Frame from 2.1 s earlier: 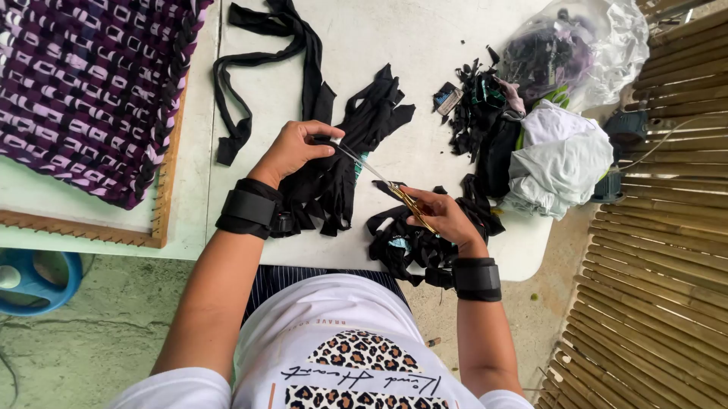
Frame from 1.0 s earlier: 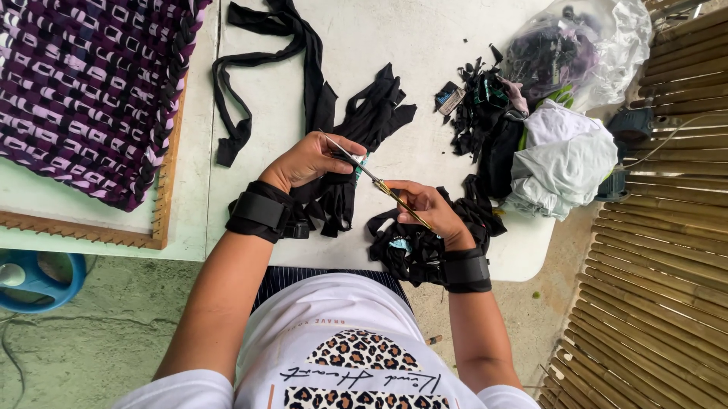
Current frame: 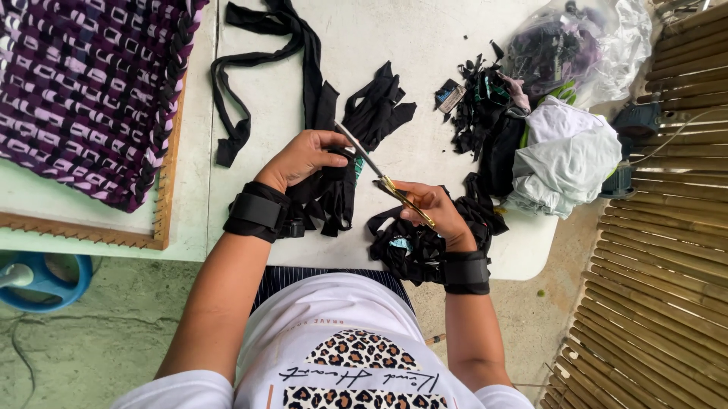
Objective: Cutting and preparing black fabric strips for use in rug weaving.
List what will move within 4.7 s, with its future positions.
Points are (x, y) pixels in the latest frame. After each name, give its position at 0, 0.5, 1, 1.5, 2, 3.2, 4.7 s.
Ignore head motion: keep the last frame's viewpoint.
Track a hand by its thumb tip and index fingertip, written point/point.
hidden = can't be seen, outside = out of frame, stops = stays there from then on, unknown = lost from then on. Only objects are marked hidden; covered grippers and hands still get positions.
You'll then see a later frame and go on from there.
gold-handled scissors: (384, 180) (438, 179) (429, 168) stops
black fabric strip: (314, 91) (310, 95) (313, 106) (317, 107) (314, 111) (322, 81) (332, 107)
left hand: (345, 161)/(354, 146) (382, 146)/(384, 136) (344, 152)/(349, 165) (351, 176)/(357, 173) (346, 210)/(348, 198) (345, 110)/(347, 108) (355, 190)/(351, 177)
right hand: (398, 216)/(390, 184) (422, 196)/(440, 177) (413, 201)/(426, 179) (357, 191)/(357, 183) (376, 169)/(375, 160) (382, 175)/(380, 169) (356, 184)/(364, 175)

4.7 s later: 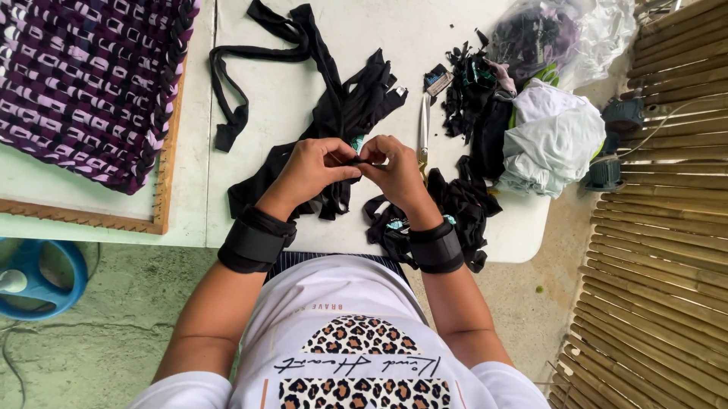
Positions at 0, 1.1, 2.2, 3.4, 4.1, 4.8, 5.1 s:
black fabric strip: (336, 89) (339, 88) (339, 87) (346, 71) stops
left hand: (358, 171)/(354, 159) (357, 160)/(351, 155) (358, 160)/(357, 154) (362, 143)/(362, 138) (375, 147)/(372, 145) (365, 129)/(366, 126) (368, 115)/(367, 113)
right hand: (358, 167)/(366, 158) (363, 158)/(360, 151) (363, 164)/(365, 144) (370, 151)/(372, 128) (385, 138)/(386, 126) (412, 183)/(421, 173) (421, 183)/(432, 163)

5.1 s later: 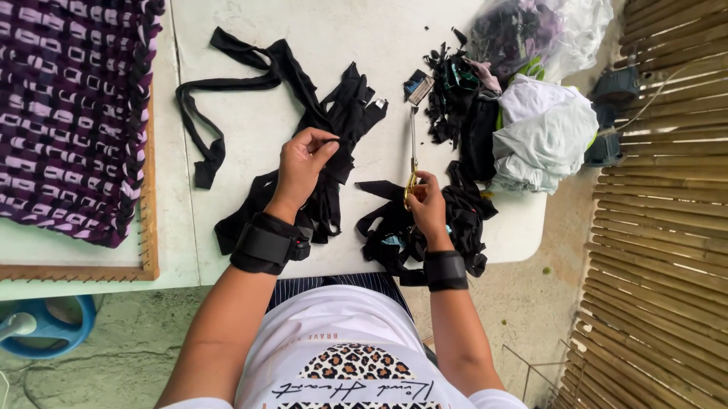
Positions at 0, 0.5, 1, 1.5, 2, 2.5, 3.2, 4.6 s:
gold-handled scissors: (413, 165) (366, 177) (361, 170) (367, 168) (394, 133) (386, 118) (371, 122) (352, 166)
left hand: (337, 144)/(336, 142) (336, 142)/(337, 139) (336, 143)/(336, 141) (351, 148)/(352, 144) (357, 160)/(356, 155) (355, 172)/(353, 157) (340, 167)/(340, 164) (329, 143)/(331, 143)
right hand: (407, 195)/(415, 174) (368, 228)/(373, 179) (364, 218)/(368, 176) (366, 212)/(373, 176) (376, 177)/(387, 142) (356, 162)/(377, 126) (349, 167)/(367, 127) (348, 210)/(360, 174)

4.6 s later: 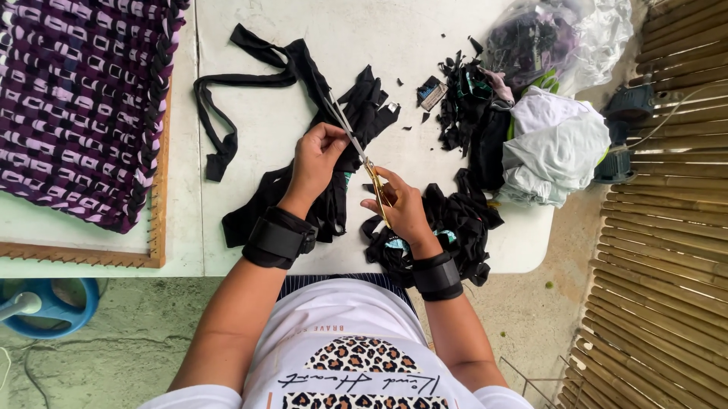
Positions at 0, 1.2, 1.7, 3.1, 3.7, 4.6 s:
gold-handled scissors: (366, 162) (459, 86) (463, 56) (446, 87) (462, 104) (415, 169)
black fabric strip: (321, 97) (330, 121) (337, 145) hidden hidden hidden
black fabric strip: (201, 83) (201, 83) (201, 83) (201, 83) (229, 90) (212, 93)
bundle of black fabric strips: (338, 161) (338, 161) (338, 161) (305, 134) (294, 162) (294, 162)
left hand: (346, 138)/(347, 138) (356, 164)/(354, 144) (269, 200)/(264, 203) (337, 179)/(340, 148) (227, 110)/(228, 98) (224, 175)/(219, 176)
right hand: (360, 206)/(374, 171) (423, 125)/(446, 98) (434, 87)/(456, 61) (426, 112)/(437, 98) (442, 131)/(454, 115) (407, 194)/(417, 175)

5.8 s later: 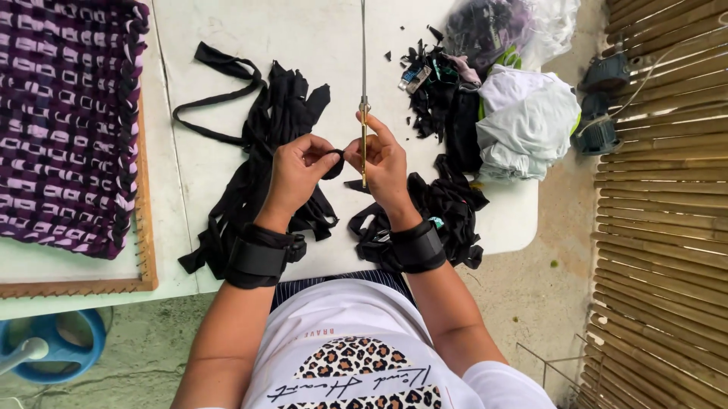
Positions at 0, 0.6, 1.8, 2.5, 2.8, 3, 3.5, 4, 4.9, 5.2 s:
gold-handled scissors: (364, 108) (388, 151) (410, 144) (387, 104) (396, 103) (393, 101) (379, 156) (370, 164) (377, 163) (379, 160)
black fabric strip: (179, 114) (183, 114) (193, 110) (180, 116) (179, 116) (180, 112) (179, 117) stops
left hand: (336, 156)/(333, 152) (354, 125)/(353, 123) (379, 137)/(380, 132) (358, 142)/(358, 136) (358, 147)/(359, 144) (353, 149)/(355, 148) (344, 133)/(342, 132) (349, 136)/(350, 134) (366, 134)/(366, 134) (370, 134)/(368, 136)
right hand: (345, 155)/(360, 113) (378, 193)/(388, 153) (392, 179)/(404, 147) (364, 151)/(379, 113) (363, 146)/(387, 109) (365, 144)/(387, 107) (369, 195)/(379, 159) (362, 205)/(376, 171) (367, 198)/(378, 171) (369, 196)/(377, 170)

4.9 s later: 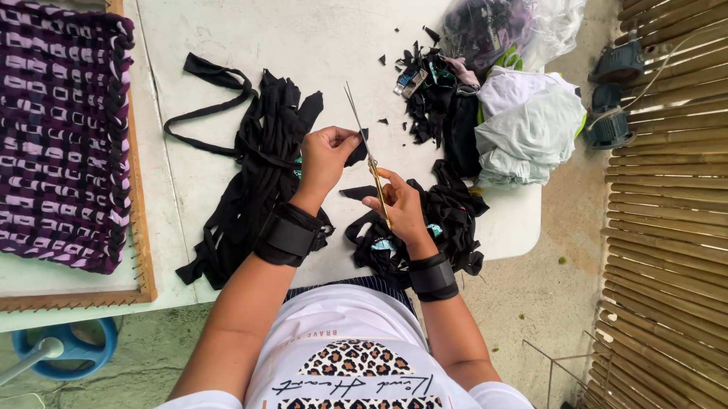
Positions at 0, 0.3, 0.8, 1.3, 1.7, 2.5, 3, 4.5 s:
gold-handled scissors: (372, 165) (374, 162) (391, 135) (382, 148) (392, 158) (361, 117) (372, 167) (407, 129)
black fabric strip: (168, 128) (169, 129) (180, 132) (229, 150) (241, 145) (265, 125) (278, 113) (289, 124)
left hand: (359, 136)/(359, 136) (363, 136)/(362, 137) (364, 170)/(359, 164) (271, 162)/(272, 157) (257, 160)/(254, 153) (329, 152)/(326, 149) (348, 133)/(347, 132) (374, 151)/(370, 150)
right hand: (362, 201)/(374, 173) (363, 199)/(372, 172) (367, 173)/(381, 145) (377, 178)/(387, 158) (374, 191)/(392, 168) (346, 162)/(358, 127) (363, 213)/(378, 172) (380, 168)/(398, 132)

